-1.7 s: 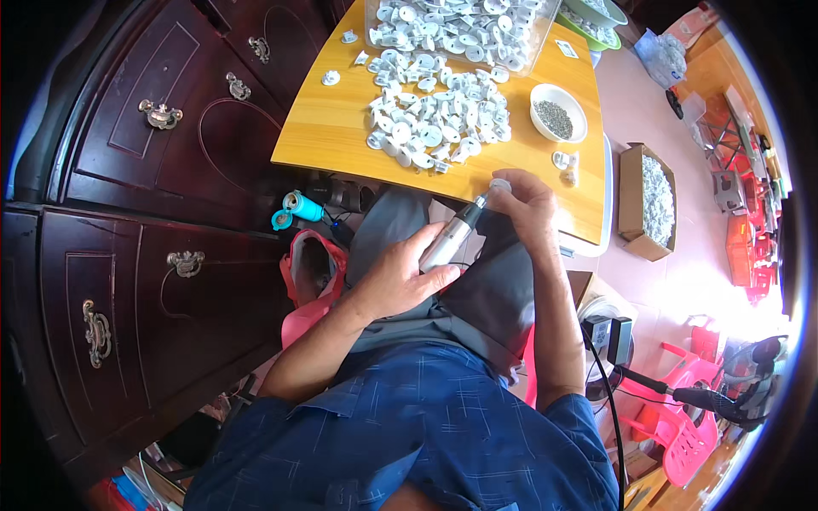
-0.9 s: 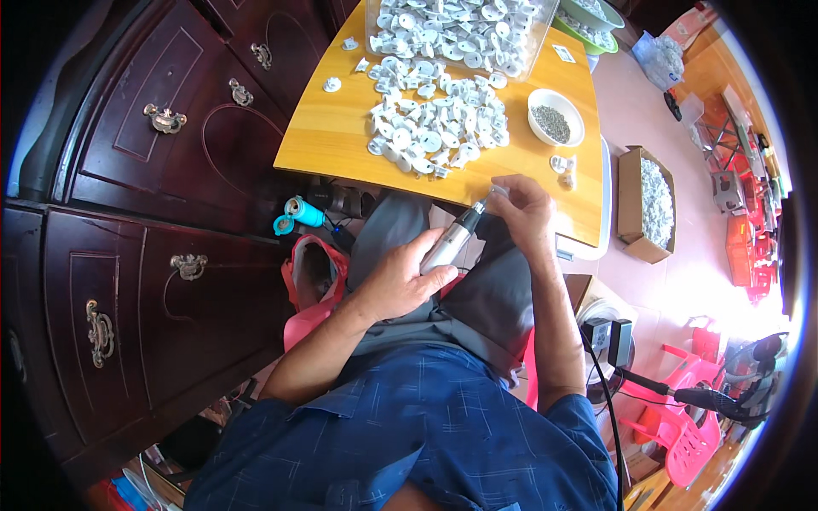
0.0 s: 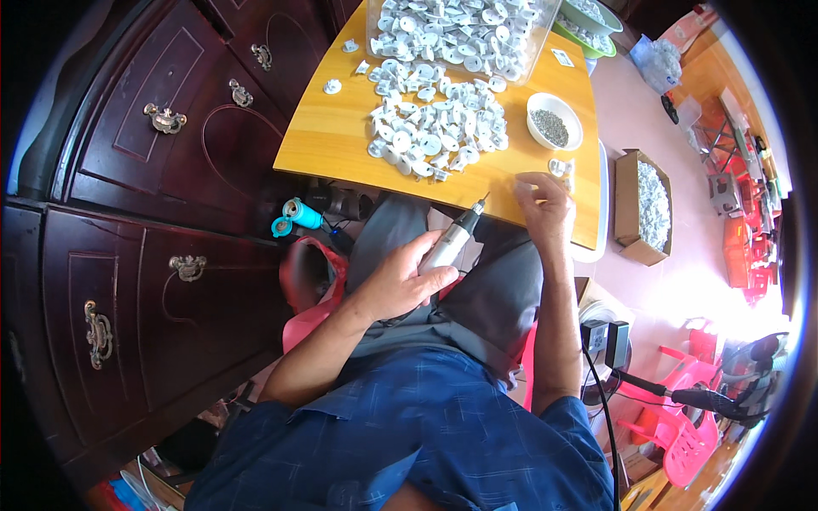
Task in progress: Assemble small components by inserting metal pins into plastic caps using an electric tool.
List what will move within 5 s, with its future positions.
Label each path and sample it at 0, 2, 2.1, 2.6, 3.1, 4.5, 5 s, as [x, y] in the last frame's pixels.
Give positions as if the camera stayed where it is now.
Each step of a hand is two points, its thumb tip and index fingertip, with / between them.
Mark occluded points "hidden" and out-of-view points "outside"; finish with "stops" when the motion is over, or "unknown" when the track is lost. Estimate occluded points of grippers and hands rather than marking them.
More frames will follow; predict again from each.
tiny metal pin: hidden [489, 187] [488, 189] [493, 198] [483, 167] hidden hidden
left hand: [457, 270]/[456, 240] [453, 269]/[452, 223] [452, 270]/[451, 225] [455, 276]/[455, 230] [452, 261]/[447, 216] [452, 269]/[450, 223] [454, 271]/[449, 232]
right hand: [520, 190]/[521, 179] [503, 175]/[499, 176] [499, 178]/[496, 179] [501, 185]/[501, 180] [495, 167]/[493, 160] [488, 185]/[487, 175] [487, 185]/[487, 175]

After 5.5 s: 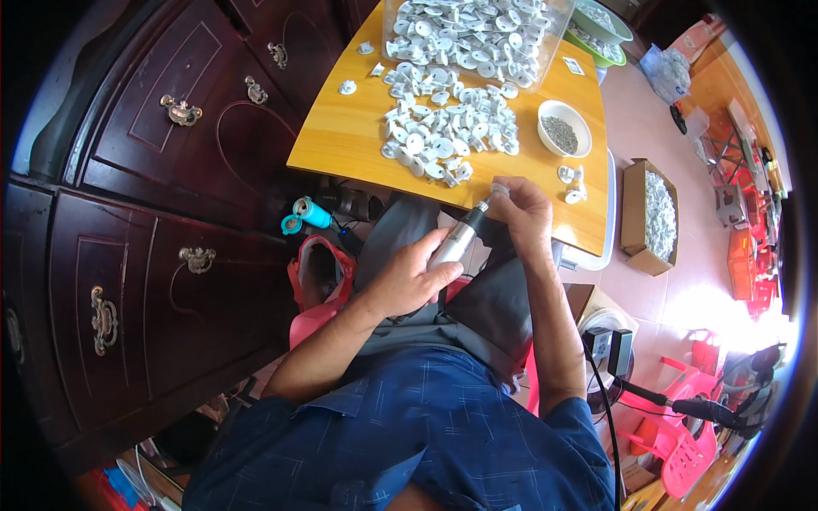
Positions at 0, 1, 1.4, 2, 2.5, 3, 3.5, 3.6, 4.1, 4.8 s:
silver electric screwdriver: [455, 243] [454, 240] [456, 239] [456, 241] [460, 240] [460, 241] [459, 245] [460, 245] [436, 216] [457, 244]
white plastic cap: [498, 190] [554, 188] [562, 187] stops
tiny metal pin: hidden hidden hidden hidden hidden [502, 187] [501, 193] [501, 194] [465, 147] [498, 192]
left hand: [460, 268]/[459, 236] [462, 265]/[461, 235] [464, 266]/[463, 234] [463, 270]/[464, 236] [466, 269]/[467, 239] [466, 270]/[465, 233] [466, 274]/[460, 236] [465, 273]/[462, 229] [453, 246]/[441, 202] [465, 271]/[462, 227]
right hand: [493, 195]/[495, 183] [555, 184]/[555, 172] [559, 135]/[560, 130] [551, 133]/[558, 134] [558, 120]/[560, 119] [512, 174]/[509, 171] [512, 181]/[509, 176] [513, 181]/[509, 176] [473, 169]/[478, 160] [505, 185]/[502, 176]

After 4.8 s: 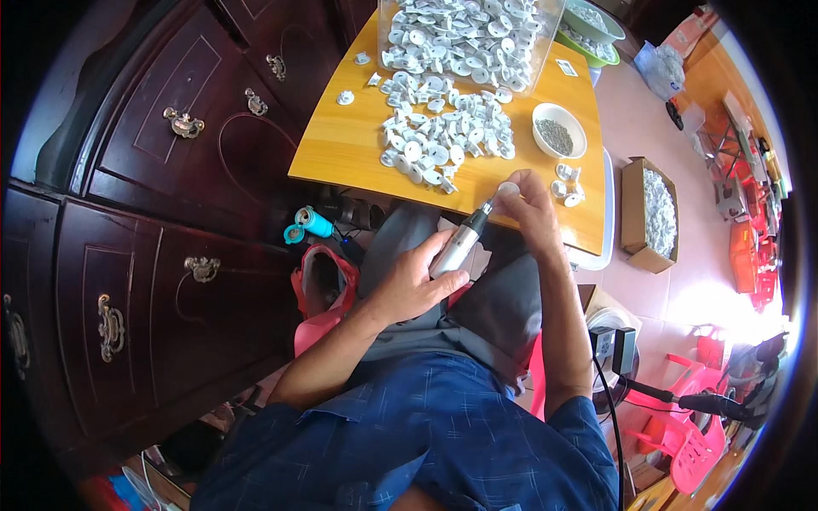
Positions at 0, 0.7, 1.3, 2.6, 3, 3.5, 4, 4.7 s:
white plastic cap: [509, 190] [503, 196] [501, 198] [535, 196] stops
right hand: [504, 188]/[500, 180] [497, 195]/[493, 187] [494, 200]/[492, 190] [516, 239]/[518, 229] [468, 350]/[462, 340] [469, 342]/[463, 340] [469, 340]/[469, 340] [478, 338]/[479, 335]

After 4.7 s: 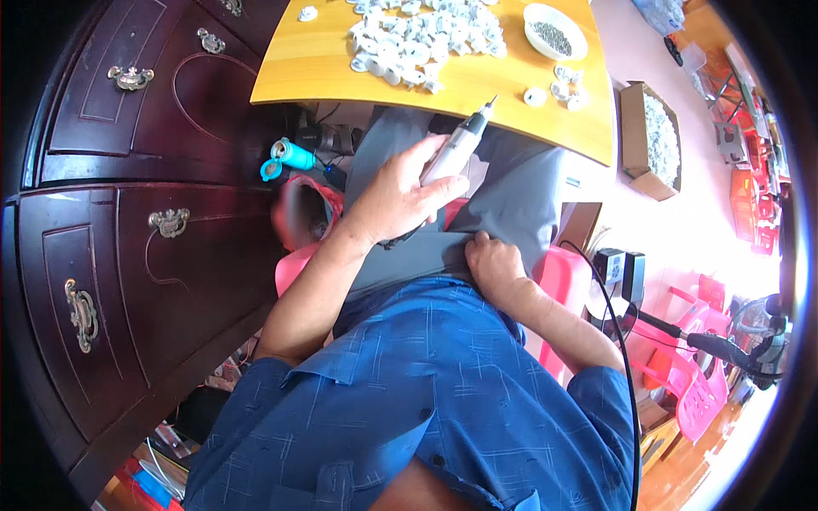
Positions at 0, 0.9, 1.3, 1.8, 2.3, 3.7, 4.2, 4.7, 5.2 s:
silver electric screwdriver: [454, 155] [457, 160] [466, 173] [464, 179] [466, 182] [456, 163] stops
white plastic cap: [536, 96] [536, 96] [536, 96] [536, 96] [536, 96] [533, 97] [515, 97] [506, 106] [505, 107]
tiny metal pin: hidden hidden [517, 126] [517, 133] [518, 141] [503, 96] [499, 99] hidden hidden
left hand: [462, 182]/[460, 147] [468, 188]/[464, 151] [475, 206]/[468, 152] [472, 216]/[468, 161] [472, 218]/[468, 163] [462, 194]/[453, 134] [465, 193]/[452, 140] stops
right hand: [479, 259]/[481, 257] [504, 198]/[499, 194] [536, 121]/[530, 116] [532, 123]/[529, 119] [533, 127]/[532, 122] [543, 100]/[549, 90] [511, 102]/[513, 88] [502, 110]/[501, 97] [499, 111]/[500, 98]

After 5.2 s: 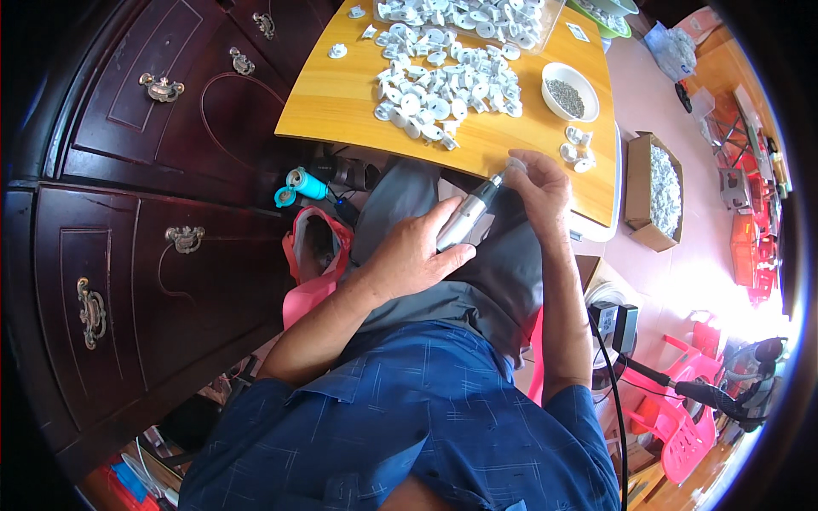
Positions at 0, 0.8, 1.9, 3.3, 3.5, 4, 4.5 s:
silver electric screwdriver: [463, 218] [462, 219] [457, 213] [449, 202] [456, 209] [438, 183] [440, 188]
white plastic cap: hidden hidden hidden [460, 109] [460, 109] [460, 109] [486, 132]
tiny metal pin: hidden hidden hidden [488, 145] [499, 154] [465, 114] [471, 115]
left hand: [472, 250]/[461, 202] [467, 243]/[465, 204] [466, 244]/[462, 207] [459, 234]/[457, 187] [466, 239]/[462, 194] [454, 211]/[439, 169] [458, 216]/[443, 174]
right hand: [509, 169]/[511, 156] [503, 175]/[507, 160] [560, 101]/[562, 98] [497, 135]/[496, 129] [510, 141]/[507, 134] [483, 137]/[485, 124] [471, 140]/[481, 128]

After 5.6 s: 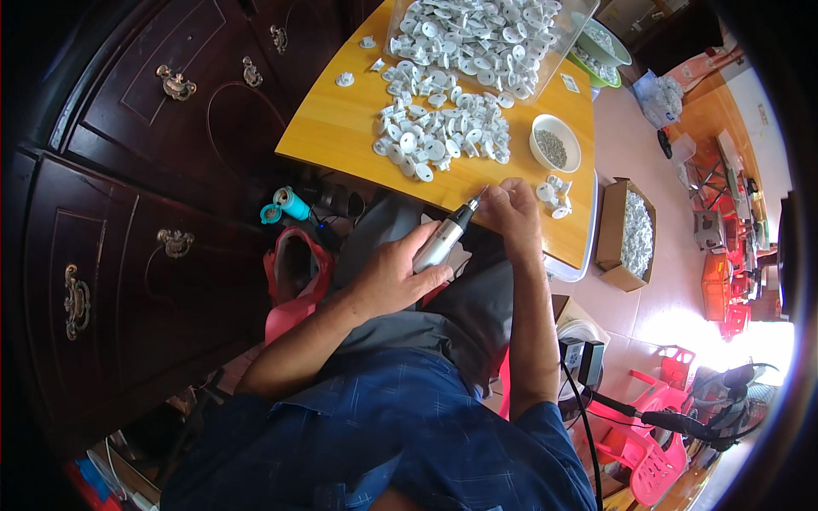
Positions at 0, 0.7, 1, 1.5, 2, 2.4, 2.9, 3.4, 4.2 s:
white plastic cap: [496, 193] [494, 199] [491, 199] [491, 199] [489, 200] [527, 193] hidden hidden hidden
right hand: [492, 190]/[495, 191] [486, 198]/[483, 184] [484, 199]/[481, 185] [482, 202]/[479, 186] [479, 200]/[475, 187] [528, 195]/[533, 179] [544, 145]/[547, 144] [541, 142]/[544, 141] [487, 167]/[485, 162]

